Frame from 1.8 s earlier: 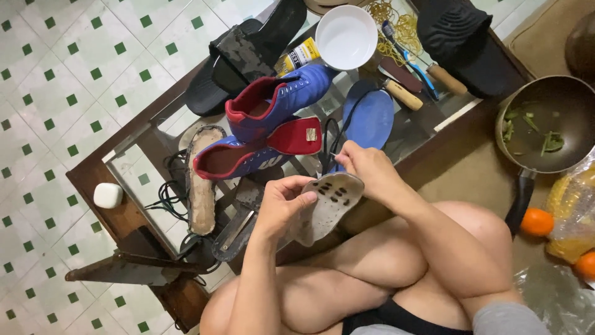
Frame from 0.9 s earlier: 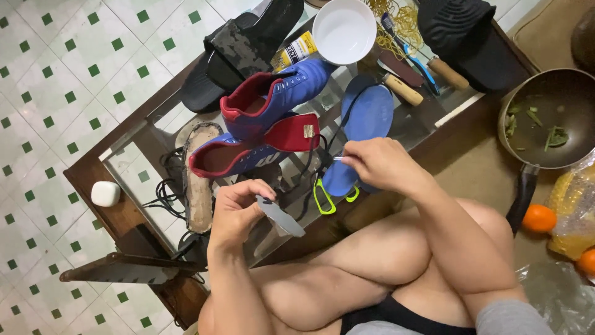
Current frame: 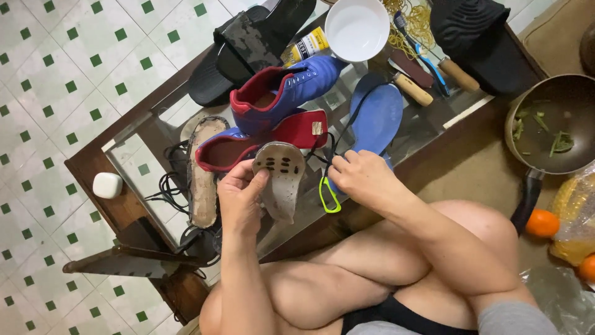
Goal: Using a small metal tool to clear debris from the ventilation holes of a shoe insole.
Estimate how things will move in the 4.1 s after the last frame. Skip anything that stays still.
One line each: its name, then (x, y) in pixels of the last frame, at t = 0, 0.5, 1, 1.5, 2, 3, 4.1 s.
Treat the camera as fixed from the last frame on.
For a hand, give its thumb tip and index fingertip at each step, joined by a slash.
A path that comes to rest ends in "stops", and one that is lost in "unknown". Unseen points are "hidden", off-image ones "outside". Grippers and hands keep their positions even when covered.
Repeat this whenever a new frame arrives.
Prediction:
gray perforated insole: (281, 181) (284, 181) (289, 175) (305, 187) (299, 191) (284, 208) (276, 210)
thin metal tool: hidden hidden (386, 155) (357, 172) (324, 190) (320, 195) (318, 202)
black shoelace: (331, 147) (323, 147) (312, 157) (331, 140) (339, 148) (358, 159) (352, 161)
left hand: (270, 167)/(266, 160) (270, 169)/(267, 160) (274, 170)/(271, 155) (287, 172)/(289, 165) (292, 172)/(295, 165) (301, 177)/(303, 173) (289, 180)/(301, 194)
right hand: (338, 171)/(340, 172) (336, 174)/(338, 176) (334, 173)/(336, 179) (334, 172)/(340, 185) (326, 184)/(330, 192) (322, 193)/(326, 197) (324, 199)/(327, 205)

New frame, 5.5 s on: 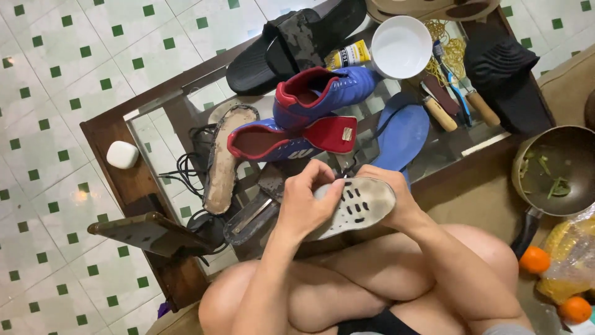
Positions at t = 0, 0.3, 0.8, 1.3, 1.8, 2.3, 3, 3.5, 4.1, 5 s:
gray perforated insole: (348, 207) (355, 206) (356, 207) (346, 187) (343, 192) (349, 194) stops
left hand: (340, 183)/(334, 180) (348, 182)/(348, 182) (349, 188)/(354, 185) (330, 173)/(334, 173) (334, 179)/(331, 165) (339, 184)/(343, 175) (342, 186)/(347, 178) (339, 181)/(343, 173) stops
right hand: (353, 195)/(353, 194) (354, 189)/(354, 190) (356, 183)/(355, 185) (401, 145)/(394, 143) (379, 172)/(369, 173) (360, 178)/(357, 178) (364, 178)/(358, 185) (366, 178)/(363, 178) (363, 177)/(360, 183) (368, 176)/(367, 178)

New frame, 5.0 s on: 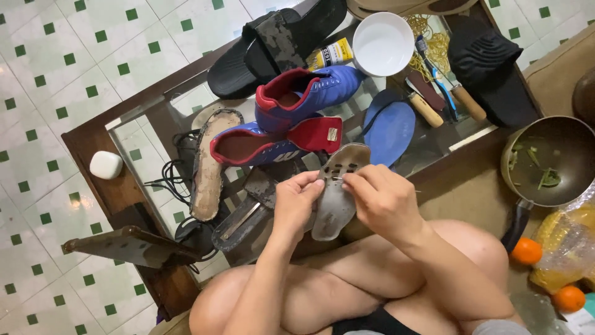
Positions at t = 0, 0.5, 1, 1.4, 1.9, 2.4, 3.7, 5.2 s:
thin metal tool: (338, 180) (337, 184) (343, 177) (335, 183) (357, 182) (342, 182) (334, 181) (348, 176)
black shoelace: (324, 158) (324, 158) (324, 158) (324, 158) (334, 187) (340, 177) (341, 168) (341, 161)
right hand: (348, 177)/(347, 179) (346, 179)/(344, 187) (353, 176)/(352, 179) (343, 180)/(342, 184) (354, 191)/(360, 198) (346, 180)/(350, 183) (341, 178)/(345, 186) (362, 172)/(352, 174)

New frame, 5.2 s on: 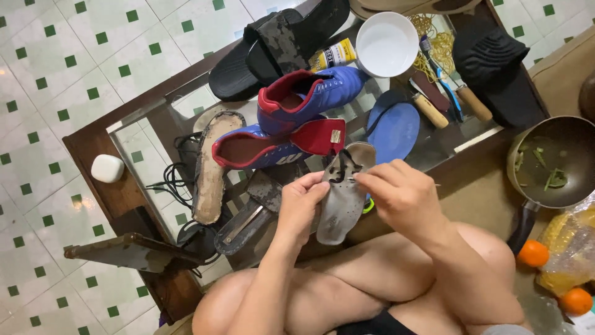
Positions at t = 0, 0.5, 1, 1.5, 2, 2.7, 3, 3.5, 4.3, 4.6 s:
thin metal tool: (352, 180) (337, 186) (344, 185) (336, 183) (344, 181) (338, 182) (339, 188) (347, 182) (343, 181) (341, 183)
black shoelace: (345, 164) (351, 170) (355, 176) (363, 174) (372, 183) (374, 177) (377, 181) (370, 154) stops
right hand: (367, 176)/(356, 178) (348, 181)/(349, 188) (358, 183)/(358, 187) (348, 180)/(340, 184) (361, 178)/(353, 183) (356, 178)/(344, 181) (351, 182)/(343, 186) (355, 178)/(354, 179) (348, 183)/(349, 180) (345, 186)/(346, 183)

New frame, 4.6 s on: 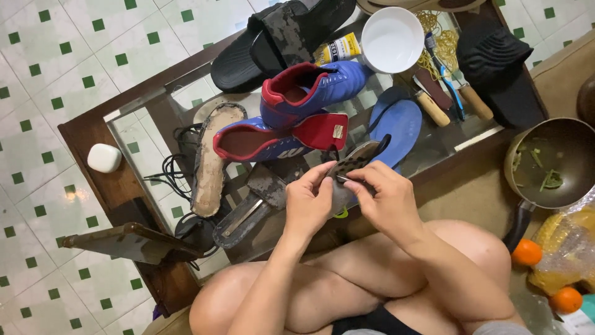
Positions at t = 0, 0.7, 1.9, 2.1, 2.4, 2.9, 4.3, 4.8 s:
gray perforated insole: (341, 186) (343, 189) (344, 185) (344, 185) (344, 185) (341, 190) (331, 181) (331, 182)
thin metal tool: (344, 179) (343, 182) (349, 180) (348, 180) (346, 181) (349, 203) (362, 153) (362, 158)
black shoelace: (377, 151) (378, 152) (385, 153) (386, 155) (386, 155) (386, 166) (354, 161) (355, 159)
left hand: (328, 180)/(336, 160) (329, 179)/(336, 170) (330, 178)/(340, 167) (330, 182)/(340, 170) (332, 182)/(342, 171) (328, 179)/(340, 170) (311, 171)/(316, 160) (310, 171)/(315, 160)
right hand: (348, 181)/(349, 178) (347, 181)/(349, 184) (356, 184)/(353, 180) (355, 184)/(350, 180) (352, 182)/(351, 181) (351, 200)/(356, 205) (388, 151)/(371, 155) (391, 158)/(373, 160)

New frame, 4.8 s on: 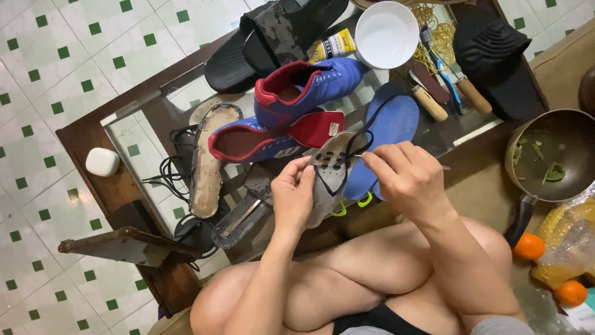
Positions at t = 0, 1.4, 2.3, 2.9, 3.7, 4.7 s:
gray perforated insole: (328, 180) (322, 167) (335, 169) (338, 171) (340, 168) (328, 192)
black shoelace: (351, 156) (339, 179) (337, 185) (338, 189) (338, 191) (323, 198)
left hand: (308, 169)/(312, 158) (302, 164)/(300, 151) (314, 173)/(319, 155) (320, 175)/(323, 157) (334, 179)/(327, 159) (317, 171)/(320, 174)
right hand: (386, 154)/(369, 157) (408, 211)/(407, 209) (343, 188)/(344, 186) (341, 187)/(340, 184) (342, 188)/(341, 185) (393, 150)/(394, 143)

